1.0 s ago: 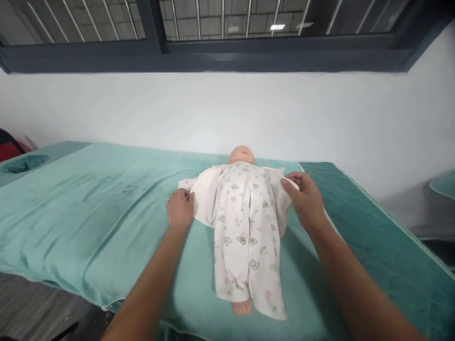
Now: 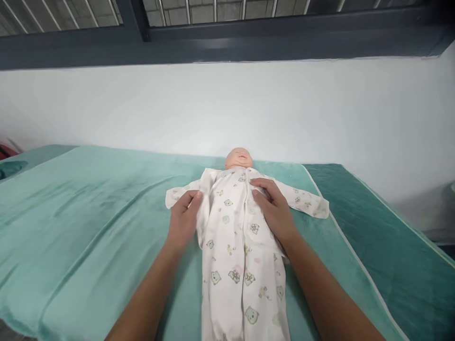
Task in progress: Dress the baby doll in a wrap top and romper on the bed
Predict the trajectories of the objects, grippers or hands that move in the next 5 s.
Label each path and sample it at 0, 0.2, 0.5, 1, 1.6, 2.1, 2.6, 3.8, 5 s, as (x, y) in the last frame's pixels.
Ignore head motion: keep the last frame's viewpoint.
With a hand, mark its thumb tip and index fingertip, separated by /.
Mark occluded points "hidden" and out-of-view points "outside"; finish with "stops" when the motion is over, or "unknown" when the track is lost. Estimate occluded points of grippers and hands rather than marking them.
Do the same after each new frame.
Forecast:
left hand: (200, 194)/(203, 205) (257, 215)/(253, 223) (231, 189)/(233, 200) (238, 169)/(237, 172) (242, 166)/(242, 169) (244, 166)/(239, 166) (236, 173)/(241, 168) (233, 174)/(238, 172) (241, 182)/(240, 183)
right hand: (256, 193)/(252, 186) (258, 191)/(254, 185) (258, 190)/(254, 184) (248, 170)/(243, 175) (248, 168)/(244, 166) (240, 171)/(240, 170) (241, 173)/(242, 169) (241, 188)/(247, 187) (239, 188)/(244, 185)

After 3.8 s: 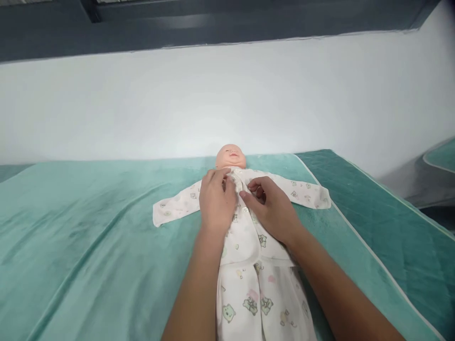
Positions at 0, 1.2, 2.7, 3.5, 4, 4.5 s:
left hand: (229, 178)/(235, 174) (241, 187)/(239, 188) (251, 220)/(245, 220) (256, 210)/(249, 214) (256, 210)/(250, 208) (254, 216)/(250, 207)
right hand: (242, 194)/(248, 191) (240, 195)/(244, 189) (251, 219)/(267, 223) (251, 201)/(259, 223) (254, 195)/(257, 210) (253, 194)/(256, 209)

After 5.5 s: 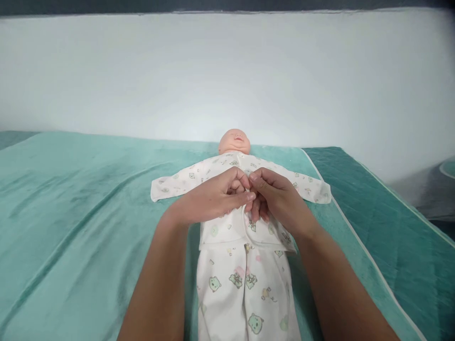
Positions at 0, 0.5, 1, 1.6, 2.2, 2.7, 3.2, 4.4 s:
white printed baby wrap top: (242, 201) (242, 201) (243, 200) (242, 196) (241, 196) (241, 193) (240, 191) (249, 222)
left hand: (253, 195)/(248, 195) (238, 198)/(243, 192) (241, 196)/(242, 191) (206, 164)/(211, 160) (157, 202)/(152, 185) (154, 200)/(157, 190) (144, 215)/(145, 204) outside
right hand: (249, 174)/(251, 192) (248, 176)/(250, 193) (246, 184)/(247, 189) (273, 167)/(271, 159) (284, 177)/(286, 172) (299, 243)/(301, 220) outside outside

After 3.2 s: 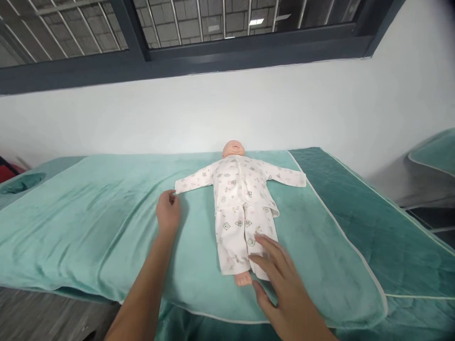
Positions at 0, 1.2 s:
left hand: (177, 198)/(176, 193) (243, 286)/(251, 273)
right hand: (261, 281)/(248, 263) (286, 278)/(282, 282)

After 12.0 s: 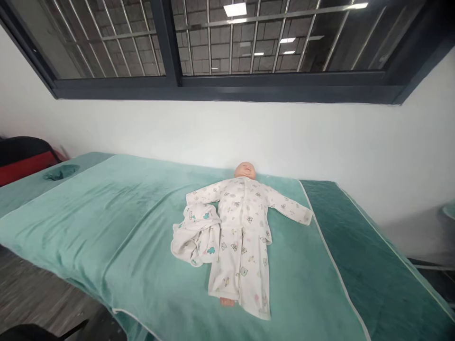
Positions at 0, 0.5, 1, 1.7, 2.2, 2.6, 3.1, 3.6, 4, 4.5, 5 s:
white romper with teal prints: (197, 235) (197, 235) (197, 235) (197, 235) (197, 235) (197, 235) (197, 235) (197, 235) (197, 235) (197, 235) (202, 226)

